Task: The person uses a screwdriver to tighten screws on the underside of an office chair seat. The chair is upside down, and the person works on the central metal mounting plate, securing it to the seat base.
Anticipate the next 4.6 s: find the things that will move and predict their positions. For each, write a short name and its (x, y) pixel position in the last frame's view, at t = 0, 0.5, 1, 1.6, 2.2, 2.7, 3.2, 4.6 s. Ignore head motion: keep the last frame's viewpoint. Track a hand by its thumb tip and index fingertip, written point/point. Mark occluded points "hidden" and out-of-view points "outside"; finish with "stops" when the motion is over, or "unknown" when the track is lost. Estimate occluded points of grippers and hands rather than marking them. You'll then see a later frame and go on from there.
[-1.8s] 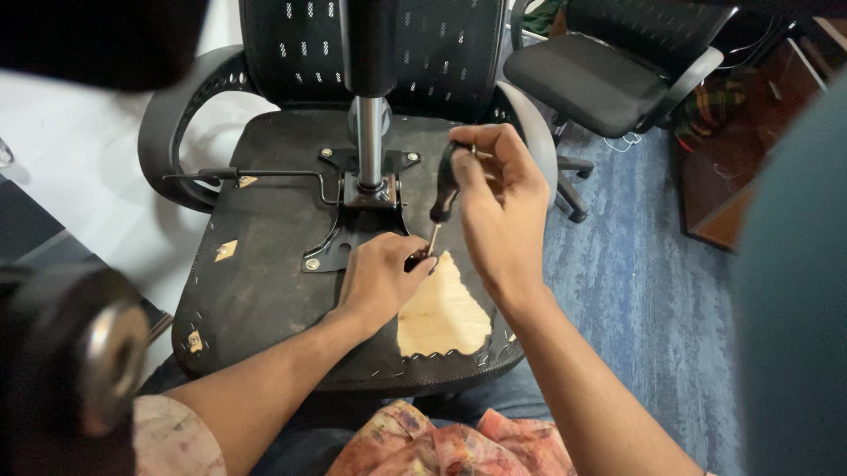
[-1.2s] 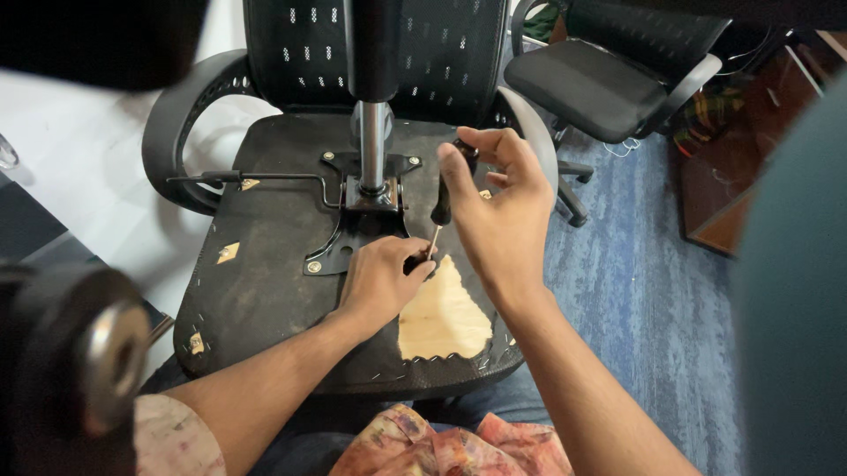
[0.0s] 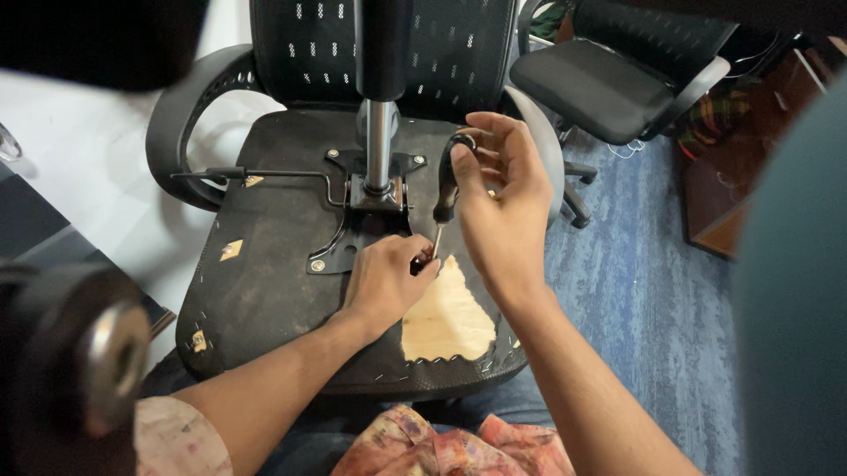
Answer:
black-handled screwdriver: (446, 198) (446, 201) (454, 201) (449, 205) (456, 203) (463, 193) stops
right hand: (459, 147)/(469, 121) (450, 150)/(467, 136) (469, 145)/(470, 136) (448, 156)/(466, 145) (472, 149)/(475, 137) (485, 136)/(490, 125) (477, 137)/(478, 127) (474, 138)/(476, 128)

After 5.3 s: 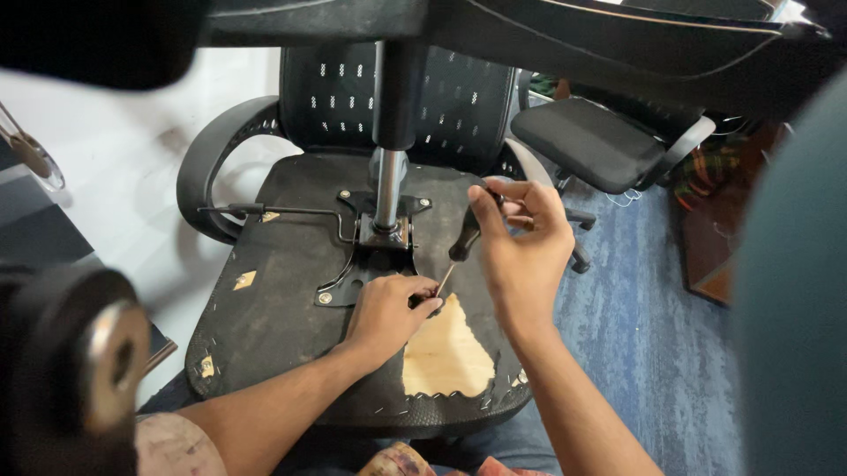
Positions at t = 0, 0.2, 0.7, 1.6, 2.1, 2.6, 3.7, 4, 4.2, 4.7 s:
right hand: (478, 195)/(489, 192) (488, 197)/(489, 182) (477, 198)/(484, 189) (471, 195)/(479, 192) (467, 197)/(483, 195) (467, 196)/(481, 197) (481, 193)/(487, 175) (470, 197)/(487, 199) (488, 192)/(493, 182) (483, 196)/(485, 183)

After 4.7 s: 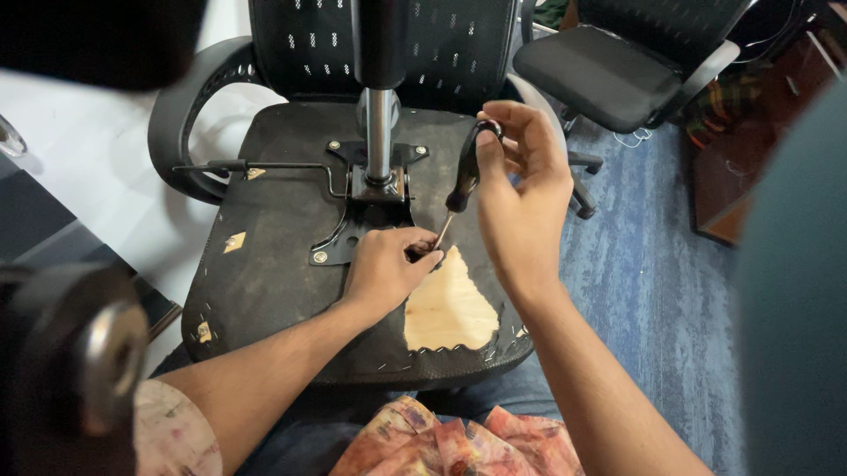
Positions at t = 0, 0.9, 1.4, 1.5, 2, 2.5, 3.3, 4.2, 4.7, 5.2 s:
left hand: (438, 254)/(435, 237) (439, 256)/(436, 239) (441, 252)/(436, 240) (440, 252)/(433, 244) (444, 257)/(428, 254) (441, 255)/(430, 250) stops
right hand: (485, 132)/(486, 117) (486, 136)/(500, 110) (486, 130)/(496, 124) (485, 132)/(493, 124) (491, 132)/(493, 121) (490, 128)/(492, 117) (468, 132)/(490, 130) (467, 137)/(485, 139) (481, 134)/(502, 135) (468, 132)/(484, 134)

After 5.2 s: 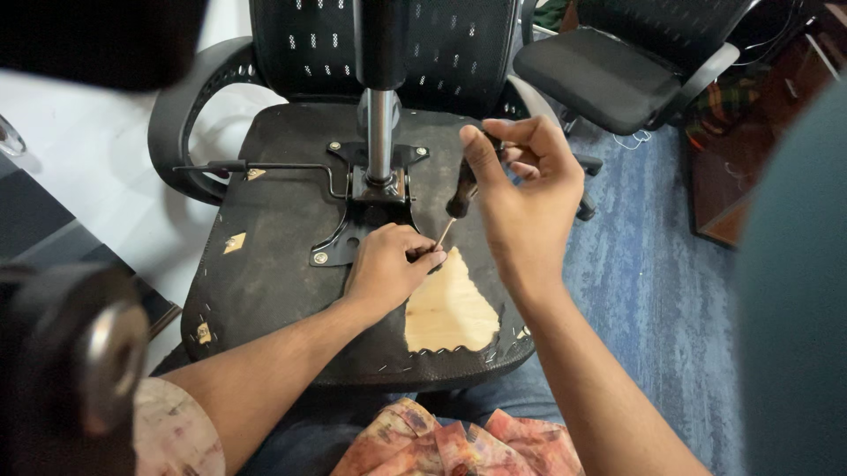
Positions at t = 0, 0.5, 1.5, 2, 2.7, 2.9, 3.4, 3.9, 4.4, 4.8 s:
right hand: (468, 134)/(484, 135) (461, 139)/(478, 133) (471, 135)/(486, 130) (473, 138)/(487, 126) (481, 124)/(499, 118) (479, 125)/(484, 110) (476, 124)/(483, 108) (482, 125)/(489, 110) (489, 135)/(490, 120) (482, 136)/(497, 115)

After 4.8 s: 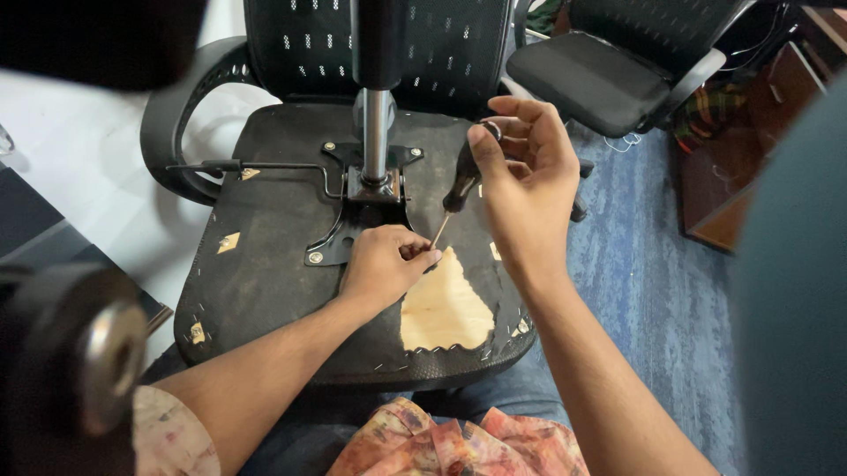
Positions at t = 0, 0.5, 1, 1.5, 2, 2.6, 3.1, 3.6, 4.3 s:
right hand: (476, 134)/(490, 114) (467, 126)/(480, 117) (461, 129)/(474, 125) (473, 124)/(477, 115) (473, 127)/(479, 118) (458, 133)/(475, 125) (465, 124)/(476, 119) (458, 129)/(477, 124) (472, 125)/(479, 110)

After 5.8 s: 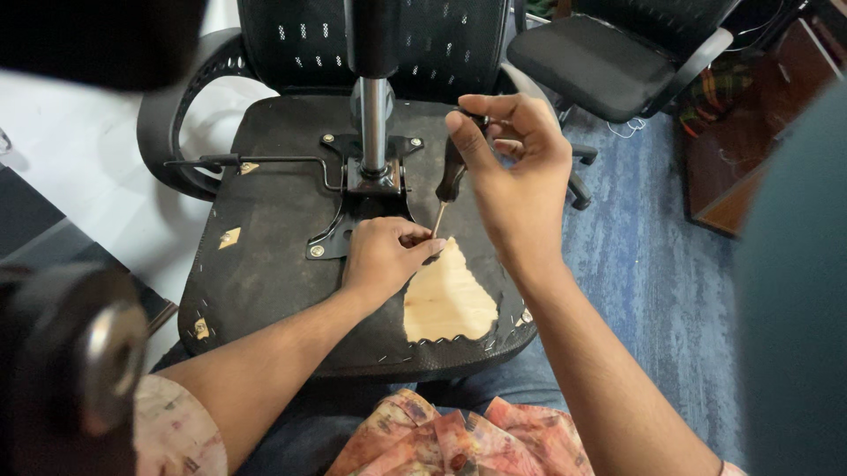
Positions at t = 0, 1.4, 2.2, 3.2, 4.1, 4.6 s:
right hand: (452, 120)/(463, 110) (488, 114)/(481, 99) (445, 120)/(463, 112) (461, 118)/(457, 101) (474, 129)/(471, 109) (488, 119)/(487, 108)

